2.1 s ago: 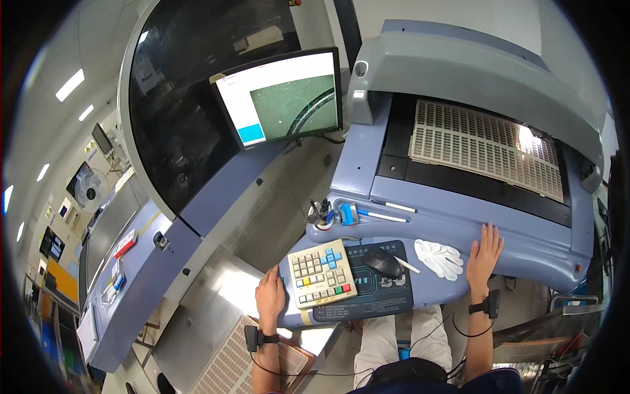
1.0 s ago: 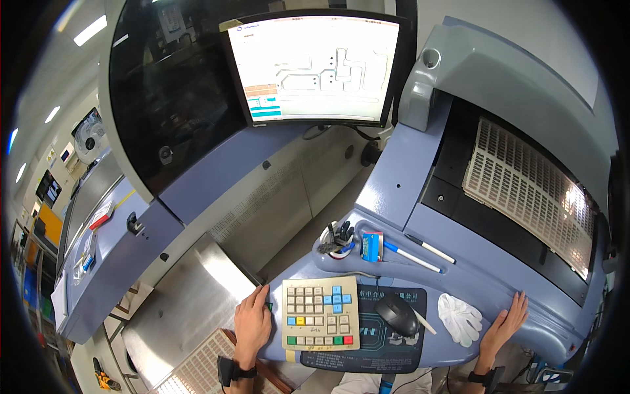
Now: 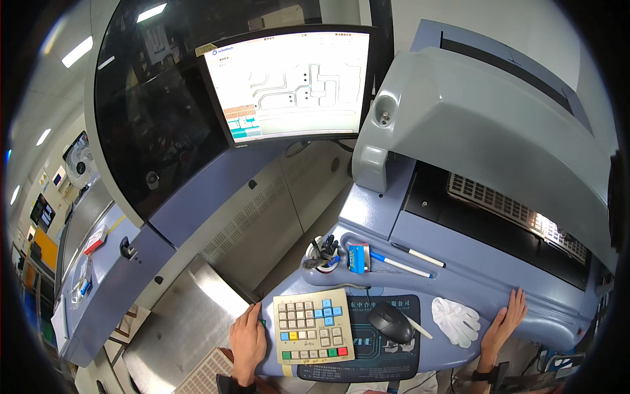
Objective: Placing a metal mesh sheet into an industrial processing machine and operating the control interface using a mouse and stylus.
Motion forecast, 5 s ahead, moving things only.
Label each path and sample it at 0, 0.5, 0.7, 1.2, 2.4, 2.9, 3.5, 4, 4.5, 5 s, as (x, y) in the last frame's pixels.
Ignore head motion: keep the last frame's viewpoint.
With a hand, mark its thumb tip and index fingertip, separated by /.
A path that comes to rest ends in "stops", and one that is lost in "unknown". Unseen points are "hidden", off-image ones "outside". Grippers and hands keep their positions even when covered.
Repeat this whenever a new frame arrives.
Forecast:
copper-patterned mesh sheet: (518, 211) (518, 211) (518, 211) (518, 211) (568, 288) hidden hidden outside stops
left hand: (259, 325)/(257, 306) (259, 325)/(257, 306) (259, 324)/(258, 306) (258, 323)/(257, 305) outside outside/(495, 392) outside (419, 393)/(423, 373) outside/(330, 384) outside/(319, 393)
right hand: (506, 308)/(515, 292) (506, 309)/(515, 293) (507, 309)/(516, 293) (507, 306)/(516, 290) (543, 319)/(545, 311) outside outside outside (514, 393)/(513, 390) (472, 390)/outside

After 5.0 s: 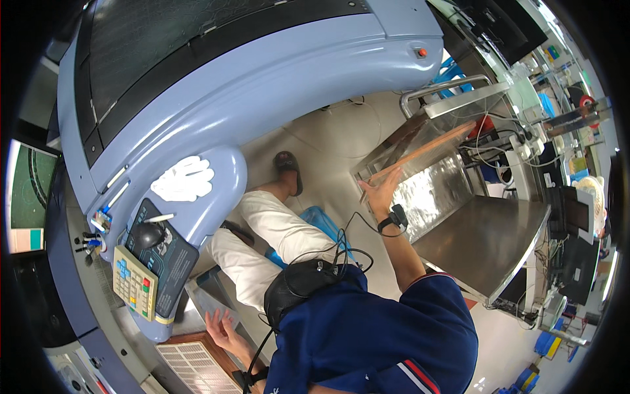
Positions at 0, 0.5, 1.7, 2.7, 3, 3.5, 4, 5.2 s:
copper-patterned mesh sheet: (197, 368) (197, 368) outside outside (177, 16) (173, 19) (183, 11) (183, 11)
left hand: (222, 319)/(206, 311) (230, 320)/(216, 313) outside (133, 314)/(128, 311) (134, 309)/(135, 305) (137, 303)/(133, 302) stops
right hand: (358, 182)/(399, 168) (365, 179)/(405, 166) (232, 348)/(215, 332) outside (183, 73)/(186, 44) (169, 80)/(176, 46) (188, 114)/(191, 79) (208, 115)/(203, 92)

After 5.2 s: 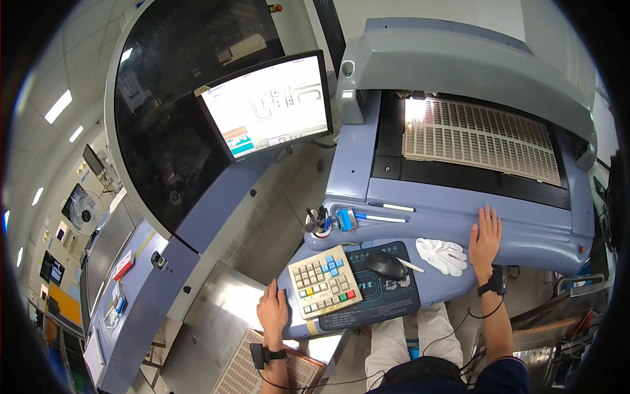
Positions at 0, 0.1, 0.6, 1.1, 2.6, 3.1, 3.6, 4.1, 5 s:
copper-patterned mesh sheet: (482, 136) (482, 136) (482, 136) (482, 136) (482, 133) (542, 68) (493, 126) (486, 138) (481, 143)

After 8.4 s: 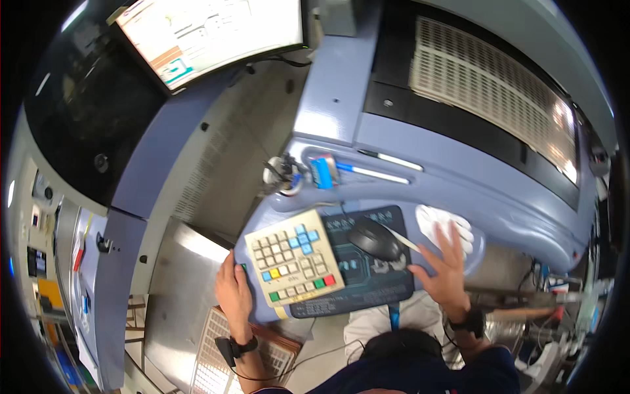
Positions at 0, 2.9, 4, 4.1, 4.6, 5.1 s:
thin white stylus: (405, 240) (578, 128) stops
left hand: (240, 266)/(234, 253) (521, 153)/(512, 123) (520, 152)/(511, 123) unknown
right hand: (435, 262)/(436, 244) (579, 128)/(576, 133) stops

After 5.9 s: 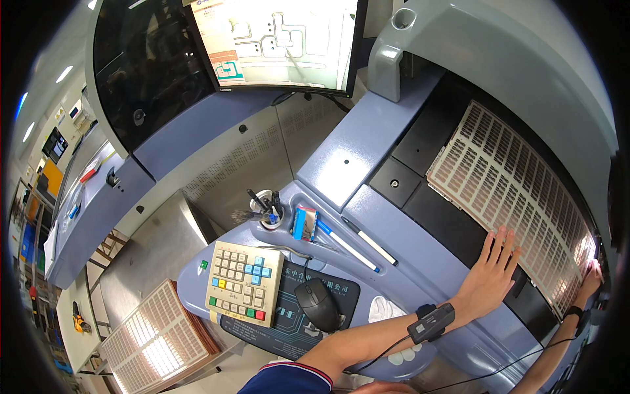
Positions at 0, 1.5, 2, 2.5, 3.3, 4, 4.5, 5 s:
thin white stylus: (595, 264) (595, 263) (595, 263) (592, 260) (595, 261) (593, 260) (595, 259) (577, 290)
right hand: (596, 262)/(595, 261) (595, 259)/(593, 263) (595, 261)/(594, 263) (593, 258)/(591, 259) (595, 259)/(594, 258) (594, 261)/(595, 257) (593, 258)/(594, 258) (577, 278)/(576, 271)

